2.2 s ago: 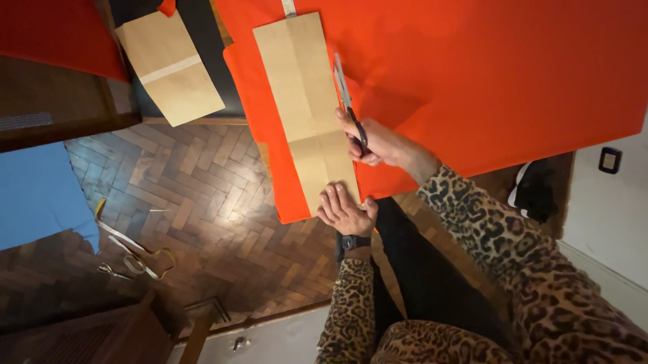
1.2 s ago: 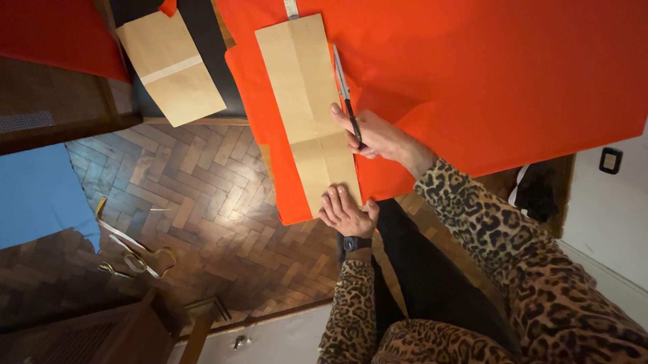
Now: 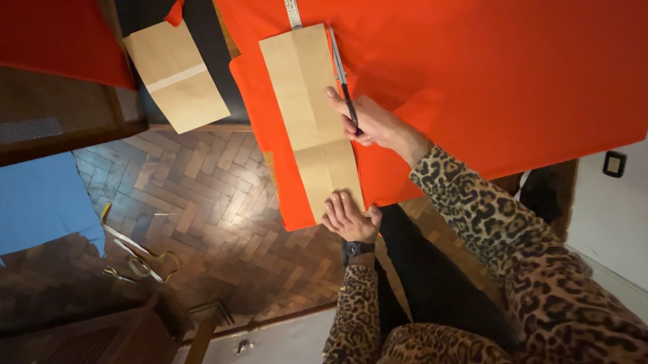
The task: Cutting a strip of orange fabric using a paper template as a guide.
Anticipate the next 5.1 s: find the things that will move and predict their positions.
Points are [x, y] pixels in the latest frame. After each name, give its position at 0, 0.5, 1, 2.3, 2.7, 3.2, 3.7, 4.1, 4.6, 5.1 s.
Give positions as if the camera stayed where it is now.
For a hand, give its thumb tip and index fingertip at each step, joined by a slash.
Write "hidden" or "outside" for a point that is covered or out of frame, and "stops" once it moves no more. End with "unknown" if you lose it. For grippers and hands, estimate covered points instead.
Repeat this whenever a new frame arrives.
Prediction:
black-handled scissors: [345, 87] [344, 78] [343, 68] [341, 45] [342, 38] [344, 28] [343, 11] [343, 7] [342, 5] outside
right hand: [330, 92]/[357, 130] [332, 80]/[356, 122] [332, 70]/[356, 112] [329, 46]/[352, 91] [328, 41]/[357, 85] [332, 30]/[357, 75] [332, 13]/[355, 62] [334, 7]/[359, 57] [330, 8]/[356, 54] outside/[355, 49]

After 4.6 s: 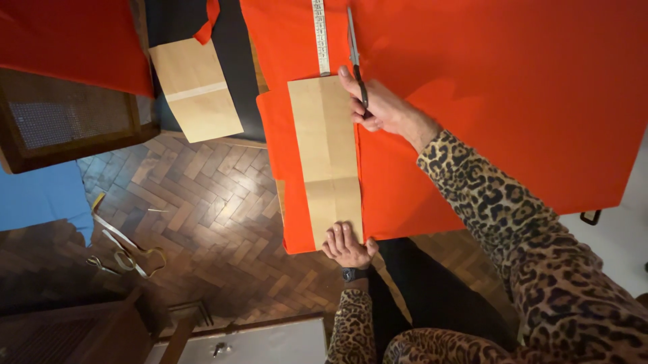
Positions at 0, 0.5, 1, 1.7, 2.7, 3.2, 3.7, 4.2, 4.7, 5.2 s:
black-handled scissors: [356, 67] [355, 59] [355, 56] [358, 56] [430, 229] [433, 263] [365, 213] [341, 166] [355, 150] [344, 147]
left hand: [370, 236]/[344, 224] [371, 235]/[345, 224] [372, 236]/[345, 224] [372, 236]/[346, 224] [382, 231]/[356, 212] [380, 231]/[363, 213] [376, 234]/[359, 213] [380, 229]/[363, 213] stops
right hand: [346, 69]/[366, 109] [347, 61]/[365, 105] [346, 57]/[365, 99] [347, 60]/[371, 99] [404, 245]/[403, 254] [411, 276]/[402, 274] [348, 229]/[352, 195] [321, 191]/[332, 143] [333, 175]/[349, 148] [327, 167]/[338, 139]

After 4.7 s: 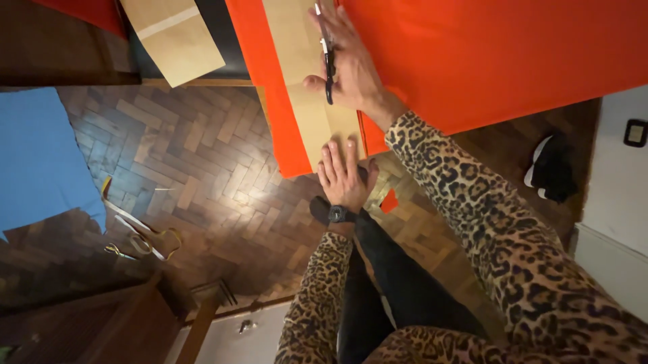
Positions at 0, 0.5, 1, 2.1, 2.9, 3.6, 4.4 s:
black-handled scissors: [326, 51] [314, 51] [309, 46] [372, 184] [408, 191] [367, 187] [350, 203]
orange fabric strip: [276, 93] [276, 93] [276, 93] [276, 93] [276, 93] [311, 118] [308, 119]
left hand: [374, 161]/[349, 140] [374, 160]/[351, 138] [373, 161]/[350, 140] [348, 103]/[327, 52] [297, 134]/[264, 116] [314, 156]/[301, 159] [313, 154]/[319, 165]
right hand: [301, 87]/[319, 50] [294, 80]/[305, 43] [291, 80]/[307, 38] [353, 207]/[363, 174] [379, 212]/[383, 173] [342, 203]/[366, 190] [344, 225]/[359, 232]

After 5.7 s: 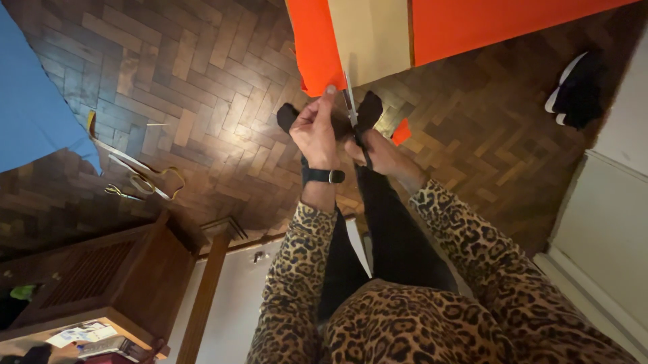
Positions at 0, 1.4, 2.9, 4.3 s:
black-handled scissors: [353, 118] [355, 119] [355, 115] [357, 106]
left hand: [328, 91]/[331, 100] [331, 94]/[334, 102] [333, 119]/[340, 93] [337, 118]/[337, 121]
right hand: [346, 144]/[365, 160] [347, 144]/[364, 162] [348, 142]/[366, 162] [346, 130]/[360, 150]

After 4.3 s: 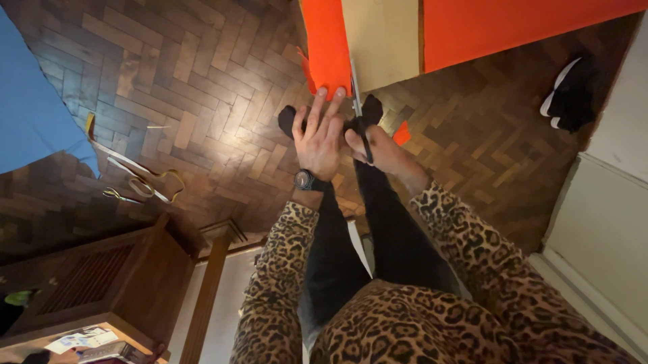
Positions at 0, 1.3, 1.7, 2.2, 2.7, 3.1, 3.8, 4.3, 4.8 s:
black-handled scissors: [358, 109] [358, 96] [357, 93] [355, 87] [356, 79] [356, 72] [349, 61] [348, 48] [343, 29]
orange fabric strip: [328, 49] [326, 45] [325, 41] [323, 34] [325, 27] [326, 22] [322, 22] [319, 10] outside
right hand: [348, 133]/[361, 153] [349, 117]/[366, 143] [346, 112]/[361, 136] [344, 105]/[364, 134] [345, 96]/[366, 130] [345, 91]/[368, 126] [339, 79]/[361, 115] [341, 62]/[363, 103] [338, 44]/[360, 89]

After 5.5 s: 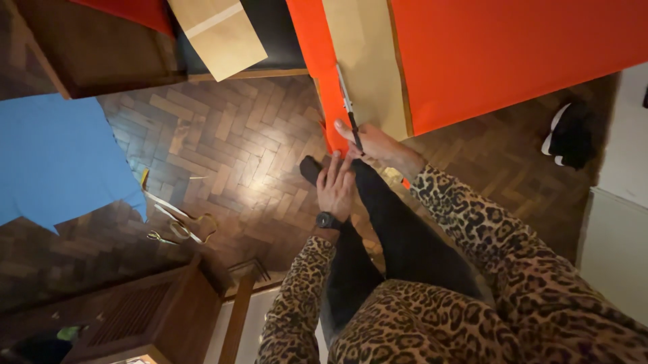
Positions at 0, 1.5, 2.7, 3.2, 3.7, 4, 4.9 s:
black-handled scissors: [349, 109] [342, 85] [342, 79] [338, 71] [339, 71] [338, 72] [331, 52]
orange fabric strip: [327, 78] [326, 72] [326, 68] [323, 69] [323, 65] [323, 64] [320, 61]
right hand: [342, 122]/[361, 152] [335, 100]/[358, 131] [337, 92]/[358, 125] [333, 81]/[354, 117] [336, 82]/[356, 121] [332, 83]/[356, 117] [326, 63]/[351, 101]

